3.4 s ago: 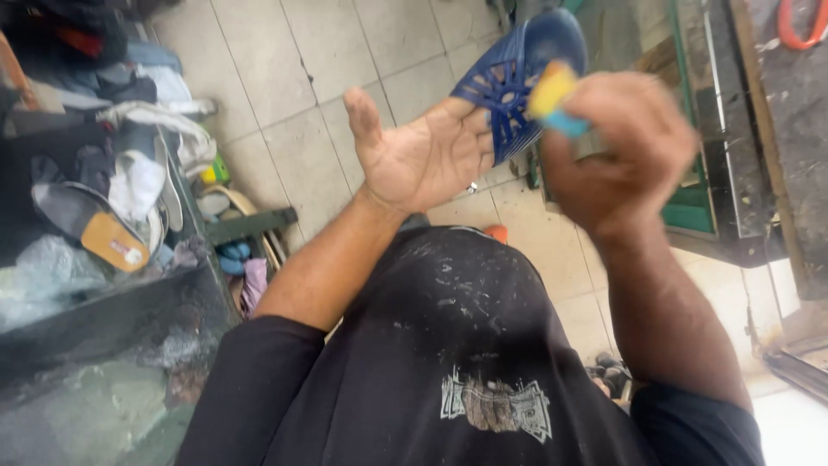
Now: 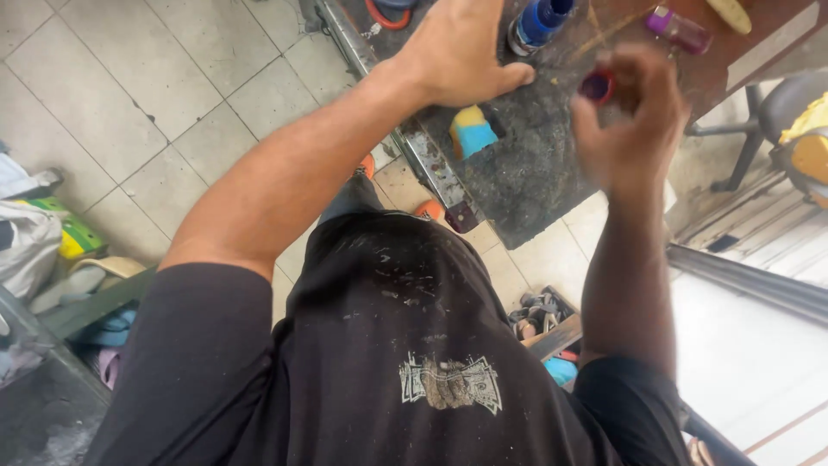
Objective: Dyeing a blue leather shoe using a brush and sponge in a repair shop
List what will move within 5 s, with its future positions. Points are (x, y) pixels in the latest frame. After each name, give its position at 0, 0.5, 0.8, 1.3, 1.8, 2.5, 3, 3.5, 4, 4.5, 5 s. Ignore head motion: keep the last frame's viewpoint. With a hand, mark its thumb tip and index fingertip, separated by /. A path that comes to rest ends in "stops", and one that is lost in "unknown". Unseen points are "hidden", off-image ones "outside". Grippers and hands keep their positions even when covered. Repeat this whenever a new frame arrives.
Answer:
dark blue dye bottle: hidden (537, 21) (537, 20) (425, 290) (338, 293) (63, 358) outside outside outside outside outside
red bottle cap: (596, 88) outside (562, 4) (446, 327) (303, 321) outside outside outside outside outside outside
right hand: (583, 92)/(607, 62) (544, 33)/outside (534, 27)/outside (462, 336)/(464, 319) (297, 361)/(305, 332) outside outside outside outside outside outside

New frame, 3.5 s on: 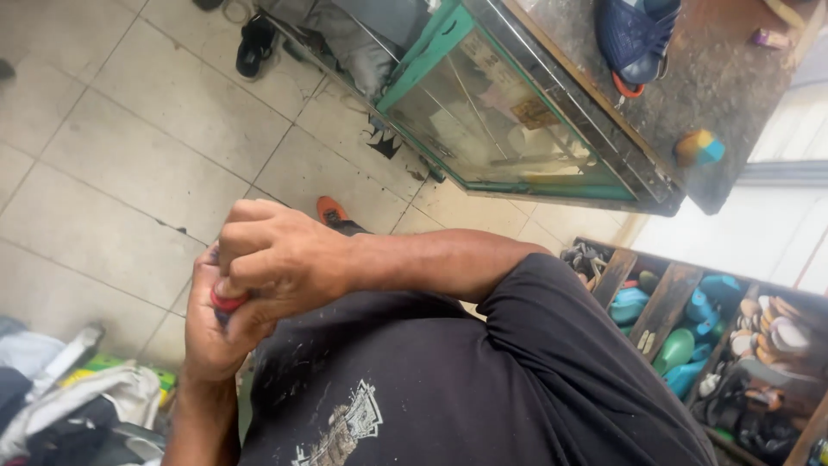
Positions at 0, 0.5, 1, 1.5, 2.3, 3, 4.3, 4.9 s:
dark blue dye bottle: (221, 311) (56, 258) outside outside hidden outside stops
red bottle cap: (226, 299) outside outside outside hidden outside stops
left hand: (286, 322)/(258, 254) (24, 274)/(28, 209) outside outside outside outside outside (210, 71)/(224, 51)
right hand: (234, 332)/(226, 299) outside outside outside unknown

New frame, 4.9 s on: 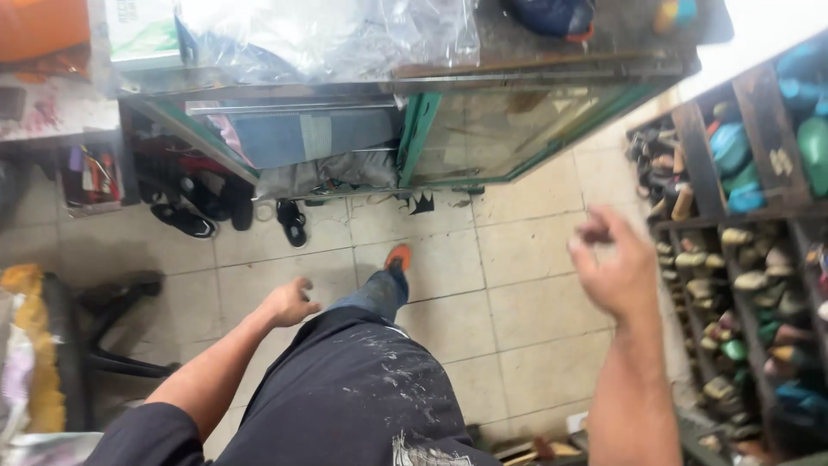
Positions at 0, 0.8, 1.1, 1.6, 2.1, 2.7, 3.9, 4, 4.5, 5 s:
light blue dye bottle with red cap: hidden outside (481, 78) outside outside outside outside outside outside outside
left hand: (322, 309)/(311, 290) (399, 320)/(378, 324) (425, 324)/(407, 327) (412, 401)/(373, 379) outside outside outside outside outside outside
right hand: (572, 242)/(590, 208) outside unknown

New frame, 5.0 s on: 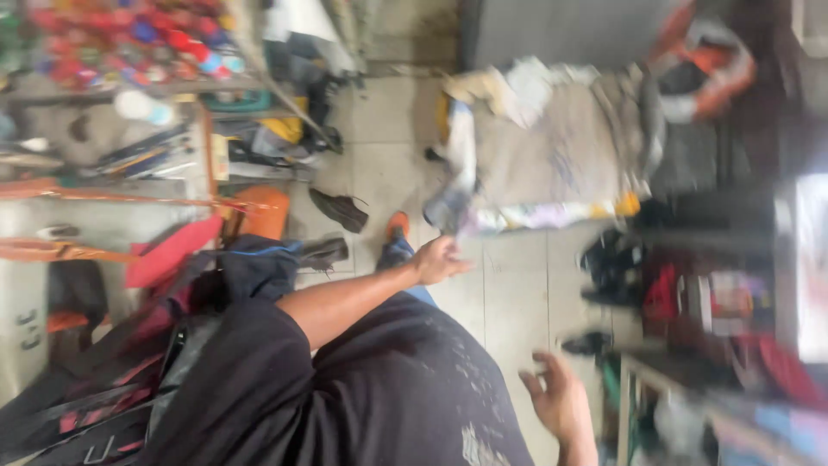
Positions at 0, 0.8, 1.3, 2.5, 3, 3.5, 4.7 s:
left hand: (466, 261)/(453, 253) outside outside unknown
right hand: (521, 371)/(531, 354) outside outside outside outside outside outside

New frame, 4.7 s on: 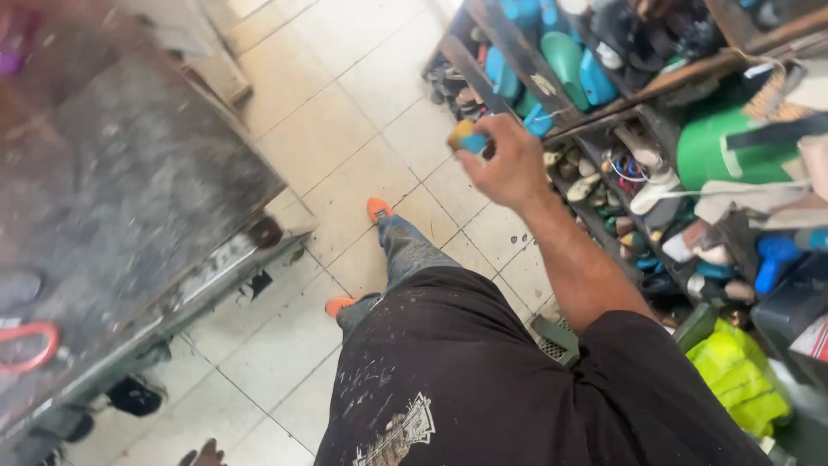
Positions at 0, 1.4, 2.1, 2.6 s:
small yellow and blue sponge: (468, 138) hidden hidden (272, 349)
left hand: (230, 410)/(214, 413) (369, 301)/(352, 307) (379, 378)/(370, 384) (373, 434)/(374, 438)
right hand: (461, 151)/(479, 133) outside (458, 156)/(463, 160) (207, 299)/(196, 294)

